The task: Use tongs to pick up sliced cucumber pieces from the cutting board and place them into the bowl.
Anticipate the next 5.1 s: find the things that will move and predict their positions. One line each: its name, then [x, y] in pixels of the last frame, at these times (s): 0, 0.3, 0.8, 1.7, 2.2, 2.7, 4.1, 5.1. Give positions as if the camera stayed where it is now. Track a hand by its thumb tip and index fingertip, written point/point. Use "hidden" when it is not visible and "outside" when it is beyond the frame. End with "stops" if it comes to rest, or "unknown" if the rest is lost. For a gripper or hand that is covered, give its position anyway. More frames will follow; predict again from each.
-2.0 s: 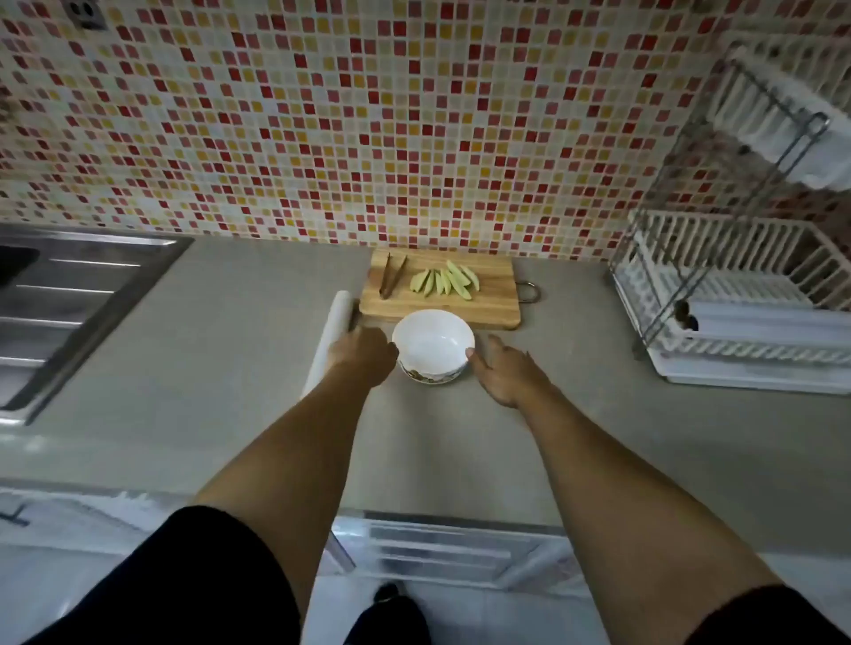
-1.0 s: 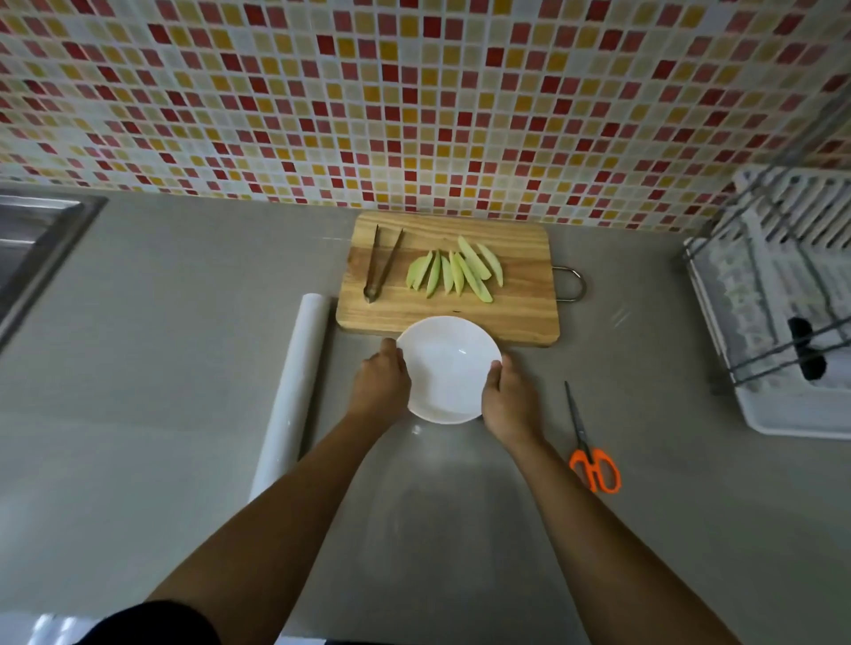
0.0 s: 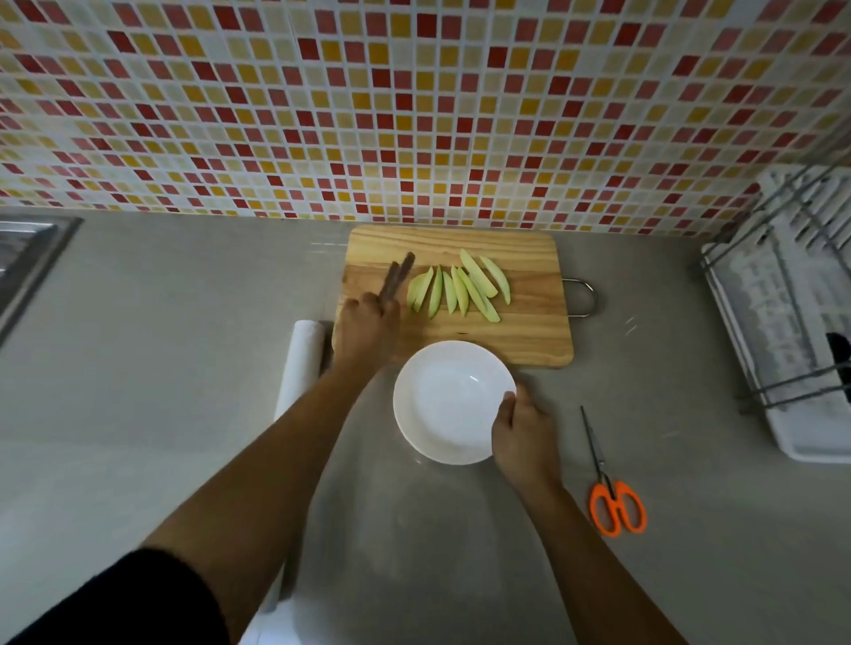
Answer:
metal tongs: [394, 282] [402, 312] [393, 306] [391, 305] [414, 329] [420, 303] [427, 289] [417, 289]
cucumber slice: [414, 287] [414, 287] [412, 278] [453, 425] stops
cucumber slice: [423, 289] [423, 289] [423, 289] [416, 290] [450, 328] [453, 412] stops
cucumber slice: [449, 291] [449, 291] [449, 291] [449, 291] [449, 291] [449, 291] [449, 291] [434, 278]
left hand: [384, 301]/[376, 308] [399, 323]/[387, 324] [379, 317]/[377, 327] [388, 316]/[378, 319] [395, 338]/[409, 326] [403, 317]/[402, 309] [424, 297]/[412, 319] [408, 289]/[403, 298]

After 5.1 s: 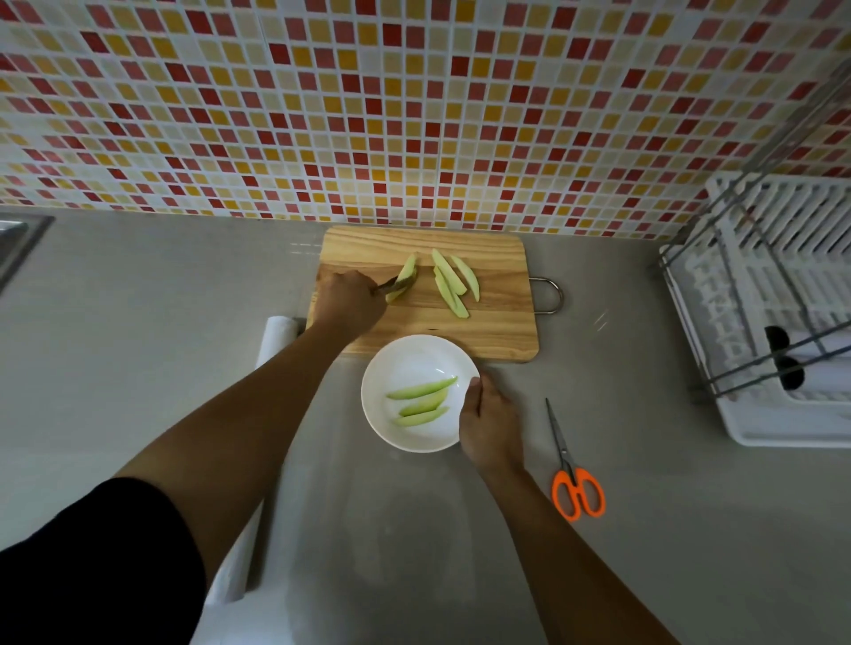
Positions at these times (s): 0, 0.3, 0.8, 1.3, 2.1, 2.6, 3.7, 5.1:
metal tongs: [388, 286] [393, 338] [399, 307] [461, 276] [422, 276] [388, 400] [395, 403] [434, 287]
cucumber slice: [404, 275] [429, 331] [418, 376] stops
cucumber slice: [443, 289] [443, 289] [443, 289] [436, 286] [427, 283] [418, 394] hidden hidden
cucumber slice: [455, 297] [455, 297] [455, 297] [455, 297] [455, 297] [455, 297] [436, 398] [434, 393]
cucumber slice: [449, 271] [449, 271] [449, 271] [449, 271] [458, 255] [441, 392] hidden [429, 428]
left hand: [378, 285]/[375, 294] [366, 336]/[384, 331] [379, 308]/[374, 323] [457, 282]/[443, 296] [402, 281]/[407, 280] [370, 391]/[379, 378] [370, 398]/[391, 390] [413, 290]/[419, 290]

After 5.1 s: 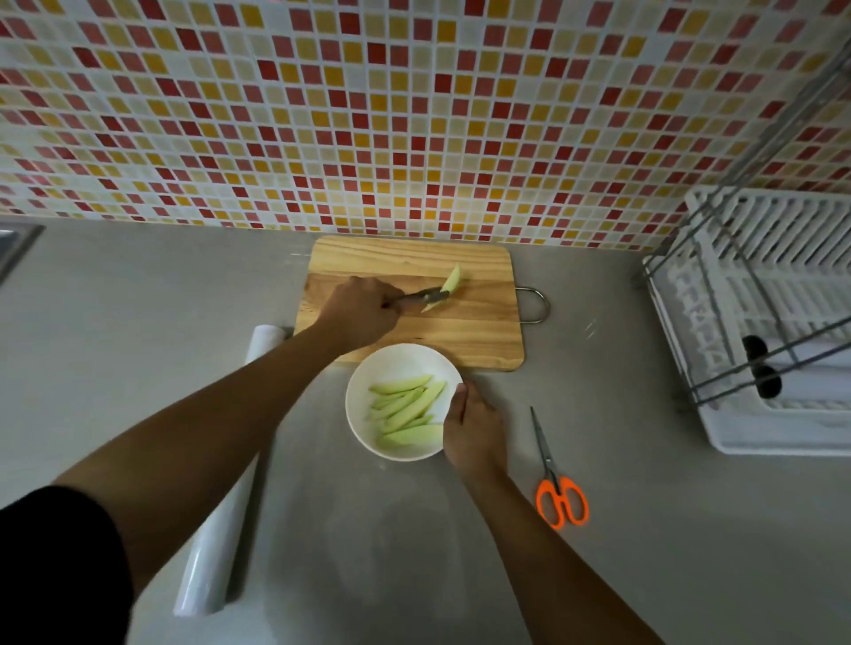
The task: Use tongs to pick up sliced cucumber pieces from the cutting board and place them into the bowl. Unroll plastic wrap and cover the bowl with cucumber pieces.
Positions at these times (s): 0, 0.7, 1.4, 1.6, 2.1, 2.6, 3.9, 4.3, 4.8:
white bowl: [404, 402] [403, 402] [404, 402] [403, 403] [401, 406] [392, 483] [380, 510] stops
metal tongs: [416, 297] [367, 364] [343, 263] [341, 265] [319, 291] [319, 291] [319, 291] hidden hidden
roll of plastic wrap: [238, 472] [238, 472] [238, 472] [238, 472] [238, 472] [238, 472] [270, 360] [331, 315] [316, 326]
cucumber slice: [445, 287] [400, 504] stops
left hand: [398, 299]/[404, 299] [356, 360]/[361, 339] [350, 281]/[338, 288] [357, 287]/[325, 276] [380, 341]/[369, 372] [362, 413]/[361, 423] [276, 282]/[289, 289] [343, 249]/[344, 218] [345, 274]/[323, 226]
right hand: [462, 384]/[453, 392] [463, 383]/[451, 392] [462, 385]/[451, 392] [462, 386]/[451, 389] [463, 388]/[452, 399] [459, 449]/[451, 463] [444, 332]/[441, 309] [404, 67]/[382, 75] [380, 79]/[389, 75]

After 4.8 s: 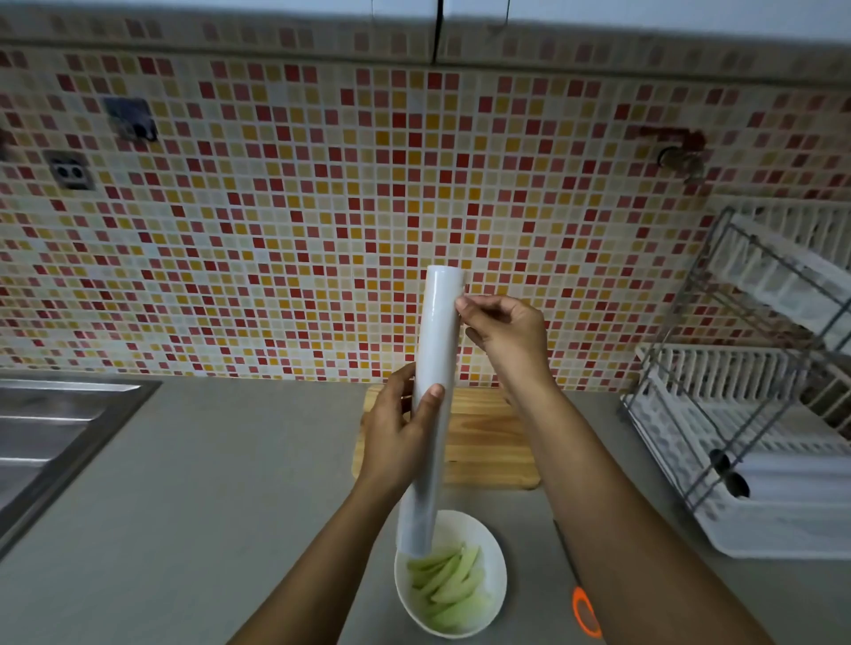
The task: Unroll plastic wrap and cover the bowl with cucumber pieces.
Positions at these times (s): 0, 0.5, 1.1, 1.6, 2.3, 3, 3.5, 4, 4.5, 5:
roll of plastic wrap: [432, 406] [432, 400] [438, 394] [435, 390] [408, 370] [402, 337] [401, 320] [395, 314] [410, 355] [425, 434]
left hand: [438, 384]/[424, 361] [435, 377]/[425, 355] [440, 374]/[425, 350] [436, 377]/[421, 350] [400, 358]/[396, 335] [392, 330]/[389, 306] [394, 314]/[396, 293] [388, 308]/[396, 294] [404, 336]/[419, 331] [447, 400]/[432, 387]
right hand: [460, 299]/[464, 298] [448, 314]/[461, 312] [468, 289]/[471, 285] [478, 267]/[478, 266] [430, 341]/[436, 337] [430, 381]/[436, 389] [429, 401]/[434, 412] [413, 451]/[417, 443] [457, 383]/[433, 383] [471, 374]/[459, 395]

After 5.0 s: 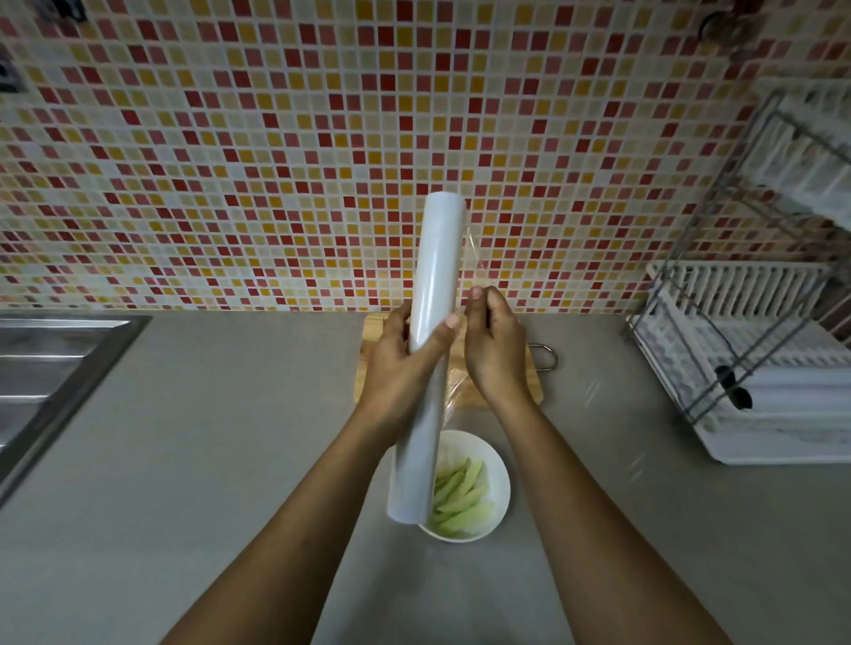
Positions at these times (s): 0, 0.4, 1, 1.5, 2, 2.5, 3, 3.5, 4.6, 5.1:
roll of plastic wrap: [427, 356] [430, 399] [449, 460] [437, 484] [435, 503] [392, 497] [383, 494] [383, 502] stops
left hand: [451, 318]/[434, 305] [442, 355]/[438, 356] [476, 433]/[447, 431] [464, 439]/[430, 437] [453, 459]/[423, 450] [414, 456]/[382, 454] [393, 454]/[375, 458] [390, 459]/[379, 465] [387, 456]/[381, 463] [407, 456]/[377, 472]
right hand: [476, 290]/[463, 313] [498, 332]/[489, 356] [532, 405]/[521, 423] [534, 422]/[524, 439] [543, 452]/[532, 466] [506, 441]/[499, 461] [506, 440]/[494, 454] [495, 450]/[505, 425] [502, 452]/[482, 459] [505, 448]/[488, 462]

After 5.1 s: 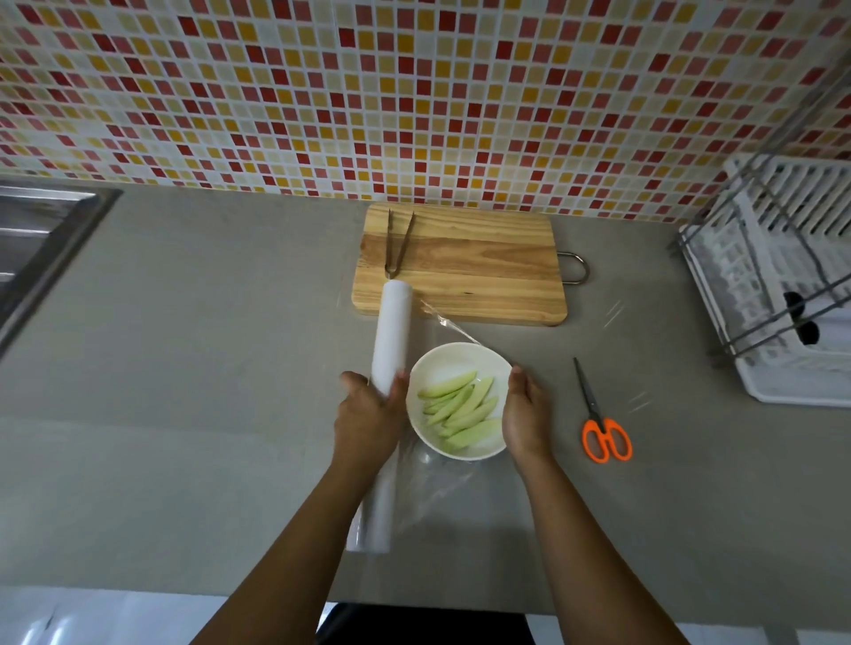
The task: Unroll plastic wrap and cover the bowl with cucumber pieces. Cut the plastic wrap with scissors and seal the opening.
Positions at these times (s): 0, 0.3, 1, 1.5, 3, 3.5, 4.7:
white bowl: [460, 402] [469, 383] [474, 362] stops
roll of plastic wrap: [384, 412] [385, 393] [389, 372] [391, 356] [384, 361] [385, 362] [380, 357]
orange-handled scissors: [598, 419] [598, 419] [598, 419] [598, 419] [598, 419] [595, 416] [416, 496]
left hand: [406, 370]/[372, 383] [401, 360]/[384, 386] [406, 380]/[387, 383] [396, 404]/[384, 406] [377, 398]/[382, 414] [379, 400]/[385, 412] [375, 396]/[382, 422]
right hand: [518, 368]/[497, 381] [525, 353]/[505, 366] [530, 332]/[511, 346] [529, 327]/[512, 337] [546, 319]/[534, 322] [597, 426]/[610, 414] [398, 484]/[416, 478]

